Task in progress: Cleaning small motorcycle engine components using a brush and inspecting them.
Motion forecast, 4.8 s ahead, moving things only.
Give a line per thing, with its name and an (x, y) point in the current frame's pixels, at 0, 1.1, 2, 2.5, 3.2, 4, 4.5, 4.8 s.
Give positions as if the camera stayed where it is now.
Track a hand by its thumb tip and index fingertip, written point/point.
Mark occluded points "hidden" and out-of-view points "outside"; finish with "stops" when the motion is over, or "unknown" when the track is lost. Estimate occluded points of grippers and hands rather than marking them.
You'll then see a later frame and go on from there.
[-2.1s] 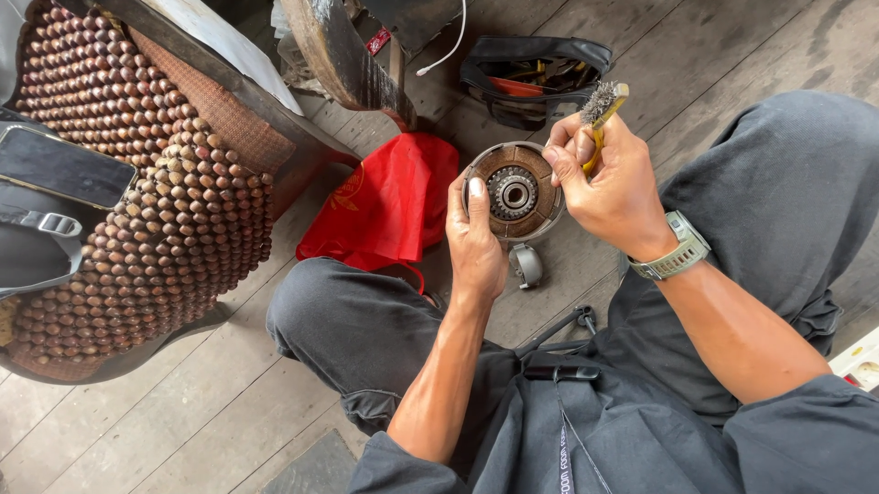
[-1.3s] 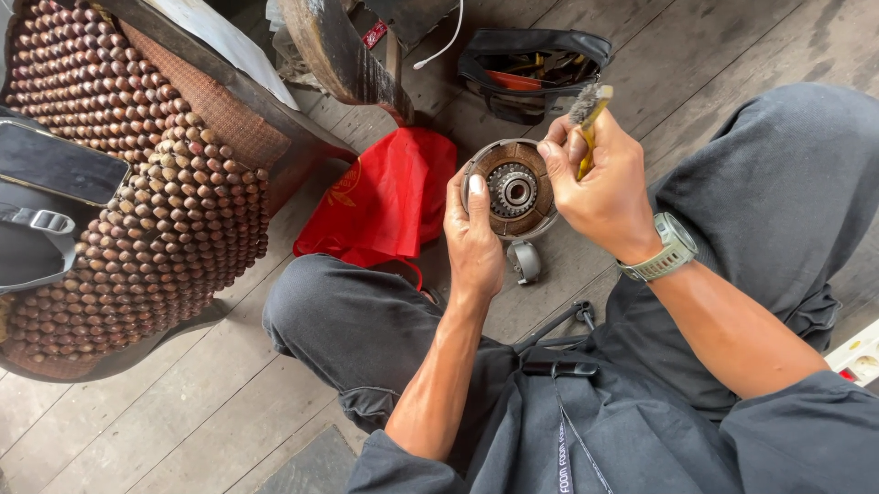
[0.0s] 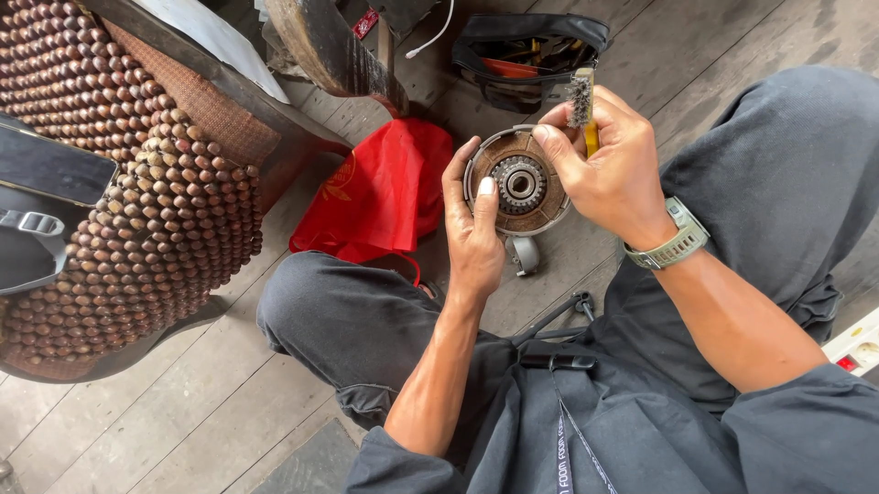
round clutch assembly with central gear: (518, 182) (506, 188) (512, 192) (515, 196) (513, 182) (553, 127) (575, 154) (572, 156)
yellow-handled wire brush: (588, 121) (565, 152) (553, 148) (526, 157) (527, 186) (565, 121) (572, 138) (570, 137)
left hand: (487, 185)/(474, 144) (461, 180)/(465, 141) (470, 184)/(471, 143) (474, 182)/(476, 149) (470, 169)/(478, 141) (424, 143)/(444, 129) (376, 153)/(420, 139) (417, 144)/(437, 137)
right hand: (542, 127)/(549, 138) (544, 183)/(525, 133) (532, 157)/(531, 139) (518, 150)/(533, 136) (507, 205)/(516, 156) (547, 133)/(566, 107) (570, 154)/(594, 145) (569, 157)/(594, 144)

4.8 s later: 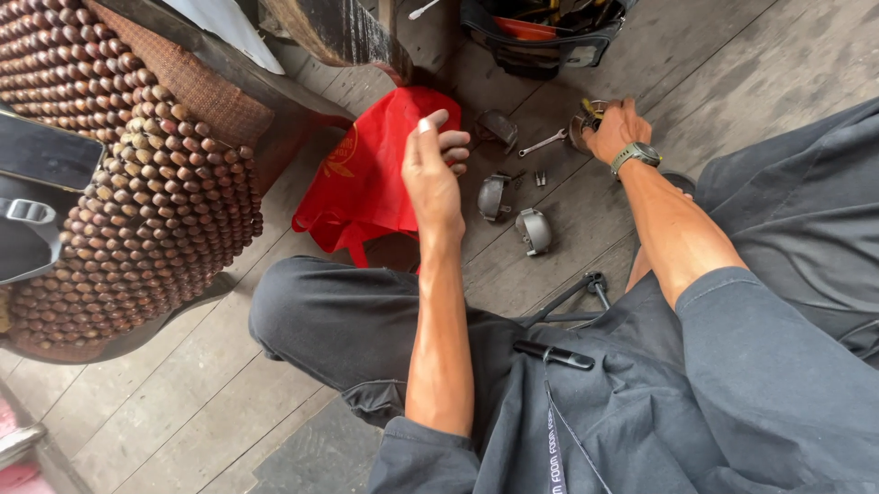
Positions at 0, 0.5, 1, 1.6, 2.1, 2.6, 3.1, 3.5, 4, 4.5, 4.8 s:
yellow-handled wire brush: (592, 113) (591, 118) (587, 170) stops
gray metal housing with rectangular bracket: (493, 198) (495, 188) (471, 150) (455, 227) (459, 223) (441, 247) (467, 246) (494, 219) (497, 184) (493, 196) (506, 216)
small metal bolt: hidden hidden hidden hidden (520, 152) (480, 94) (546, 102) (550, 139) (540, 137) (540, 148) (559, 165)
left hand: (422, 123)/(443, 114) (511, 193)/(474, 185) (472, 145)/(454, 149) (398, 213)/(476, 207) (389, 211)/(479, 175) (364, 238)/(453, 188) (416, 251)/(493, 211) (470, 242)/(497, 180) (492, 201)/(490, 148) (442, 199)/(482, 145) (478, 198)/(508, 167)
right hand: (587, 129)/(615, 115) (583, 147)/(595, 126) (551, 182)/(550, 151) (521, 181)/(518, 161) (525, 164)/(526, 156) (490, 103)/(485, 83) (571, 105)/(563, 95) (574, 133)/(562, 121) (562, 139)/(549, 126) (564, 147)/(549, 129) (579, 162)/(563, 146)

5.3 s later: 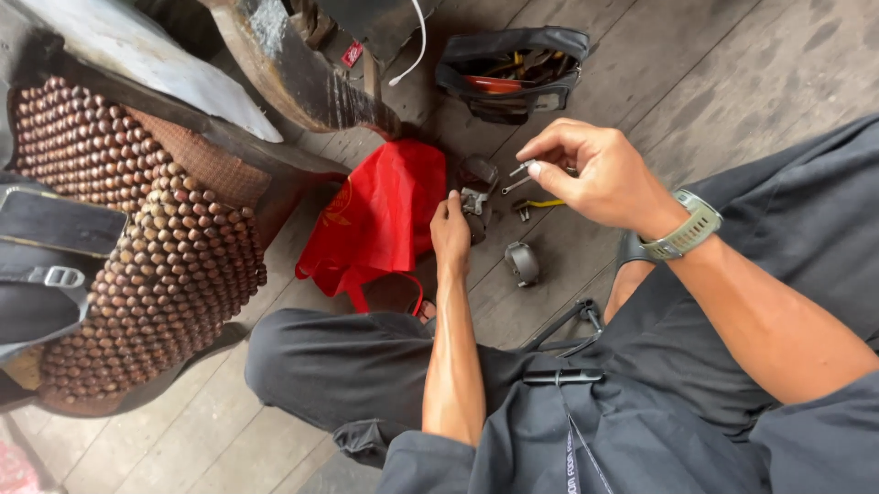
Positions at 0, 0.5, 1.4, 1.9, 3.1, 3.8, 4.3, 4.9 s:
yellow-handled wire brush: (544, 204) (544, 204) (544, 204) (544, 204) (545, 205) (515, 150) (480, 175) (517, 130)
gray metal housing with rectangular bracket: (472, 209) (485, 241) (476, 258) (476, 258) (476, 258) (476, 258) (476, 258) hidden
small metal bolt: (519, 169) (529, 149) (518, 155) (504, 178) (435, 185) (472, 183) (458, 189) (467, 167)
left hand: (455, 189)/(465, 198) (473, 235)/(464, 244) (449, 229)/(442, 240) (501, 191)/(503, 188) (433, 203)/(434, 195) (471, 202)/(468, 190) (457, 192)/(459, 188) (468, 182)/(461, 168)
right hand: (535, 170)/(522, 158) (547, 152)/(533, 141) (532, 154)/(522, 144) (511, 166)/(506, 164) (555, 219)/(561, 204) (488, 183)/(483, 173) (472, 191)/(467, 183) (522, 135)/(500, 121)

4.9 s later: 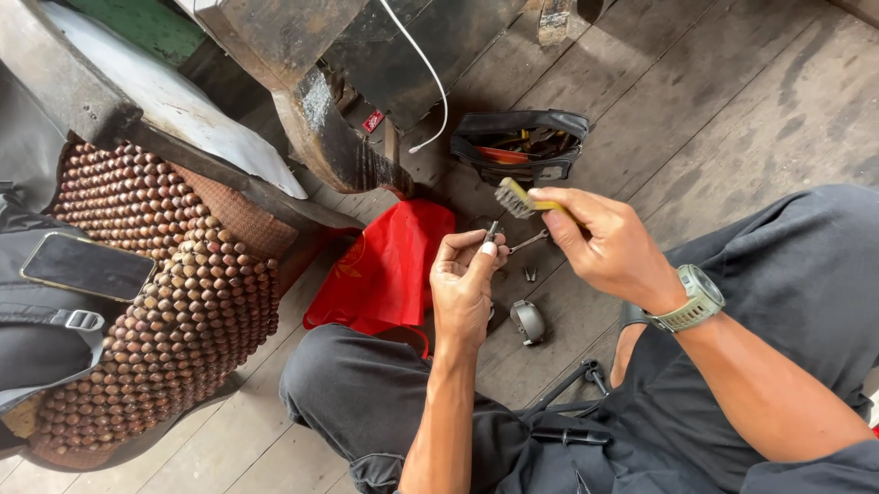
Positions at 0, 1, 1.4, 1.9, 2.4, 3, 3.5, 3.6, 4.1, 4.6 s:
yellow-handled wire brush: (544, 204) (545, 225) (542, 221) (557, 207) (547, 219) (547, 221) (559, 212) (575, 201) (550, 226) (573, 203)
right hand: (549, 209)/(528, 195) (521, 232)/(524, 224) (519, 229)/(525, 227) (530, 217)/(538, 213) (525, 229)/(529, 228) (532, 226)/(539, 221) (536, 220)/(546, 215) (553, 208)/(559, 201) (527, 233)/(540, 231) (549, 211)/(562, 211)

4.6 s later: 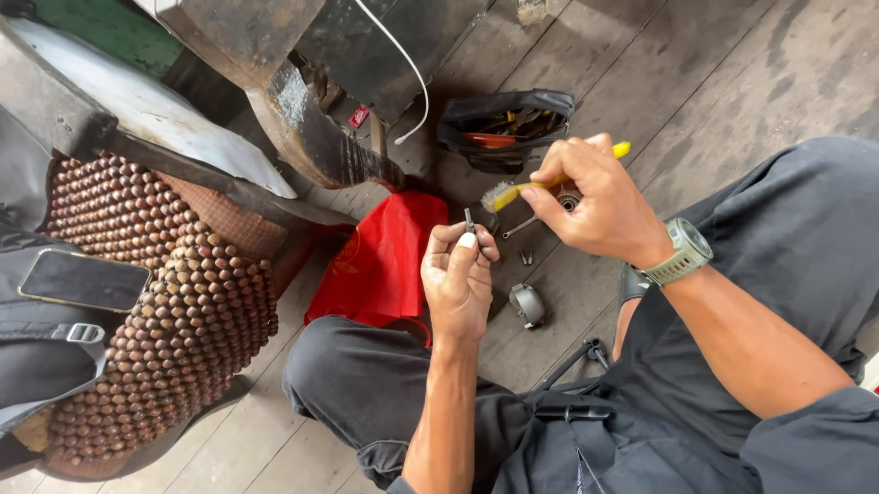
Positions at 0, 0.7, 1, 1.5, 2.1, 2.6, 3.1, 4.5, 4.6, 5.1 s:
yellow-handled wire brush: (552, 178) (535, 204) (555, 179) (536, 202) (544, 188) (543, 185) (537, 196) (539, 203) (554, 184) (548, 204)
right hand: (528, 188)/(540, 187) (511, 213)/(522, 212) (533, 191)/(542, 183) (513, 212)/(528, 208) (522, 200)/(539, 198) (514, 200)/(529, 197) (511, 210)/(526, 204) (511, 214)/(524, 209) (523, 194)/(537, 189) (523, 216)/(535, 211)

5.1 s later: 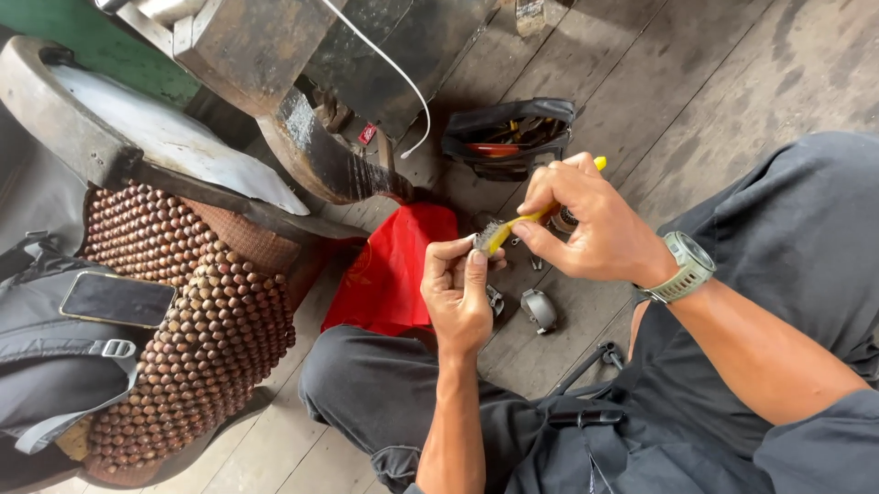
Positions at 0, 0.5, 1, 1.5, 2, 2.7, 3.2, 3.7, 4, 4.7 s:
yellow-handled wire brush: (540, 210) (550, 189) (530, 210) (541, 197) (528, 212) (515, 215) (524, 208) (527, 208) (522, 215) (525, 206)
right hand: (516, 222)/(527, 217) (521, 199)/(528, 192) (503, 223)/(513, 215) (515, 208)/(523, 200) (507, 223)/(515, 216) (509, 220)/(515, 210) (515, 211)/(522, 203) (509, 216)/(515, 205) (505, 219)/(513, 212) (505, 215)/(510, 204)

